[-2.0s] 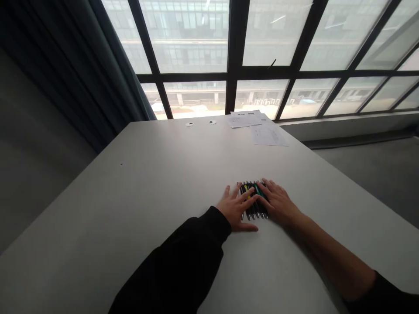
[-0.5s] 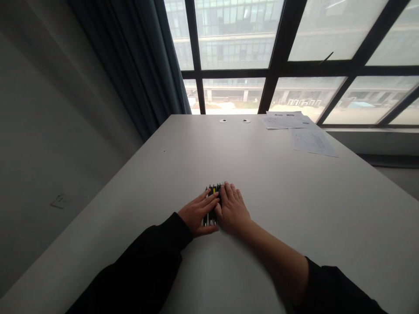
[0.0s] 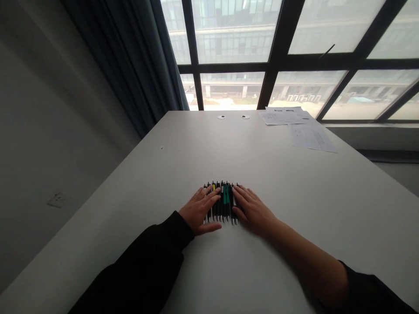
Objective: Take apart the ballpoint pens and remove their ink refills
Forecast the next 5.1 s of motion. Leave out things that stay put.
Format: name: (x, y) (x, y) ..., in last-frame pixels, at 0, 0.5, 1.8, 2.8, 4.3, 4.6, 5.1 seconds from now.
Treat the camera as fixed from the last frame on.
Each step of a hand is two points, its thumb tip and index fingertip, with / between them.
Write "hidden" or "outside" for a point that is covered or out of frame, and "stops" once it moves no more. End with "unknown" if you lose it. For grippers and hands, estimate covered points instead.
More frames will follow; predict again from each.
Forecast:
bunch of ballpoint pens: (220, 201) (222, 201) (223, 197) (228, 192) stops
left hand: (220, 227)/(221, 198) (232, 229)/(230, 194) (230, 215)/(234, 191) (269, 240)/(269, 237) (237, 299)/(249, 244) (238, 296)/(249, 241) (239, 297)/(248, 240)
right hand: (235, 208)/(232, 189) (234, 212)/(236, 188) (228, 211)/(231, 187) outside/(251, 312) unknown

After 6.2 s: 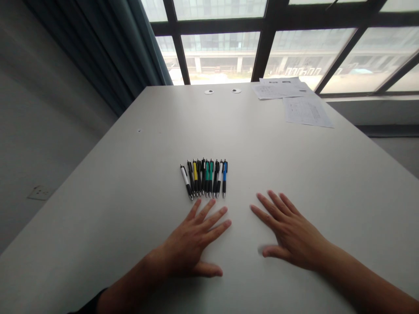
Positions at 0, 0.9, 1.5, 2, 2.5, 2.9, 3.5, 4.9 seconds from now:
blue pen with black grip: (225, 178) (225, 178) (225, 178) (229, 176) (250, 179) (245, 180) (245, 173) (252, 178)
left hand: (218, 278)/(231, 223) (218, 276)/(230, 225) (228, 187)/(221, 187) (226, 187)/(222, 188) (234, 189)/(232, 192) (228, 182)/(225, 181) (219, 177)/(219, 173) (212, 179)/(215, 183)

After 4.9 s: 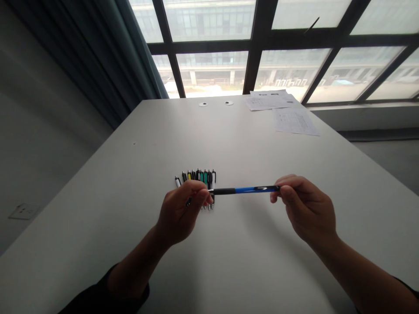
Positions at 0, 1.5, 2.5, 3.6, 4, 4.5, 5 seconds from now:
blue pen with black grip: (243, 190) (242, 193) (241, 194) (240, 221) (236, 217) stops
left hand: (205, 193)/(207, 196) (205, 191)/(205, 209) (199, 190)/(211, 202) (242, 227)/(241, 232) (240, 221)/(231, 224) (238, 217)/(230, 223) (238, 217)/(229, 222)
right hand: (282, 187)/(278, 190) (277, 185)/(276, 206) (273, 185)/(273, 212) (246, 210)/(259, 227) (244, 213)/(249, 224) (244, 214)/(244, 215) (245, 216)/(242, 208)

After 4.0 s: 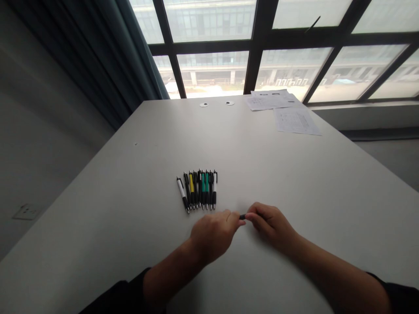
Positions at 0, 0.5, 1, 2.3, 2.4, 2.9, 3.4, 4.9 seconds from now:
blue pen with black grip: (238, 218) (237, 215) (237, 215) (231, 218) (231, 217) (219, 223) stops
thin ink refill: hidden hidden hidden hidden hidden (239, 214) (239, 214) (247, 224)
left hand: (243, 223)/(233, 226) (240, 219)/(232, 224) (240, 219)/(232, 224) (242, 219)/(226, 224) (239, 217)/(227, 224) (235, 217)/(231, 224) (235, 217)/(229, 225) (243, 226)/(232, 233)
right hand: (247, 214)/(252, 225) (247, 216)/(246, 216) (247, 217)/(244, 209) (248, 218)/(246, 214) (248, 218)/(246, 215) (253, 212)/(250, 211) (254, 210)/(250, 209) (267, 204)/(270, 211)

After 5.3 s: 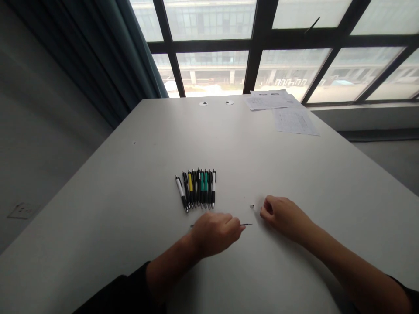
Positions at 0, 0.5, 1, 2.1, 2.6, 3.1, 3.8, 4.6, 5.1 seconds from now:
blue pen with black grip: (218, 225) (217, 225) (217, 225) (217, 233) (228, 227) (241, 220) (238, 215) (239, 214) (240, 219)
thin ink refill: (245, 224) (246, 224) (246, 225) (257, 246) (276, 213) (273, 214) (276, 221) stops
left hand: (242, 227)/(230, 232) (242, 227)/(230, 232) (242, 228)/(230, 232) (252, 250)/(233, 244) (261, 275)/(247, 261) (252, 257)/(245, 251) (251, 251)/(254, 238) (250, 242)/(239, 241) (236, 239)/(225, 249)
right hand: (263, 209)/(269, 215) (261, 210)/(267, 217) (262, 211)/(268, 217) (273, 250)/(279, 261) (283, 222)/(296, 231) (277, 226)/(292, 240) (271, 223)/(294, 230) (272, 222)/(295, 229) (275, 224)/(296, 225)

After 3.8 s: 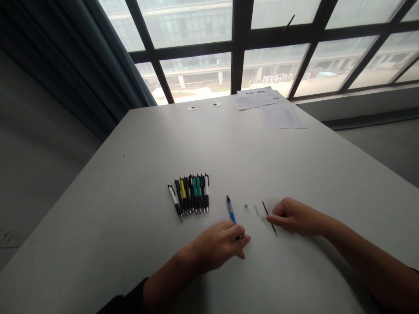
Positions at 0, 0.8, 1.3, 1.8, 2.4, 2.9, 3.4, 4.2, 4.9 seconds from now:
blue pen with black grip: (232, 216) (233, 216) (234, 221) (235, 221) (233, 227) (233, 223) (232, 223) (234, 229) (236, 229)
thin ink refill: (270, 218) (269, 218) (270, 219) (270, 219) (272, 213) (279, 222) (278, 212) (252, 224) (250, 221)
left hand: (247, 251)/(249, 239) (244, 243)/(234, 243) (231, 242)/(220, 253) (235, 230)/(244, 228) (230, 230)/(235, 226) (235, 227)/(238, 221) (235, 228)/(236, 223) (237, 234)/(240, 229) (239, 235)/(242, 229)
right hand: (264, 221)/(287, 225) (265, 220)/(287, 224) (268, 221)/(288, 219) (264, 214)/(280, 218) (277, 218)/(281, 223) (275, 224)/(273, 218) (280, 214)/(272, 219) (255, 244)/(245, 206) (256, 232)/(256, 235)

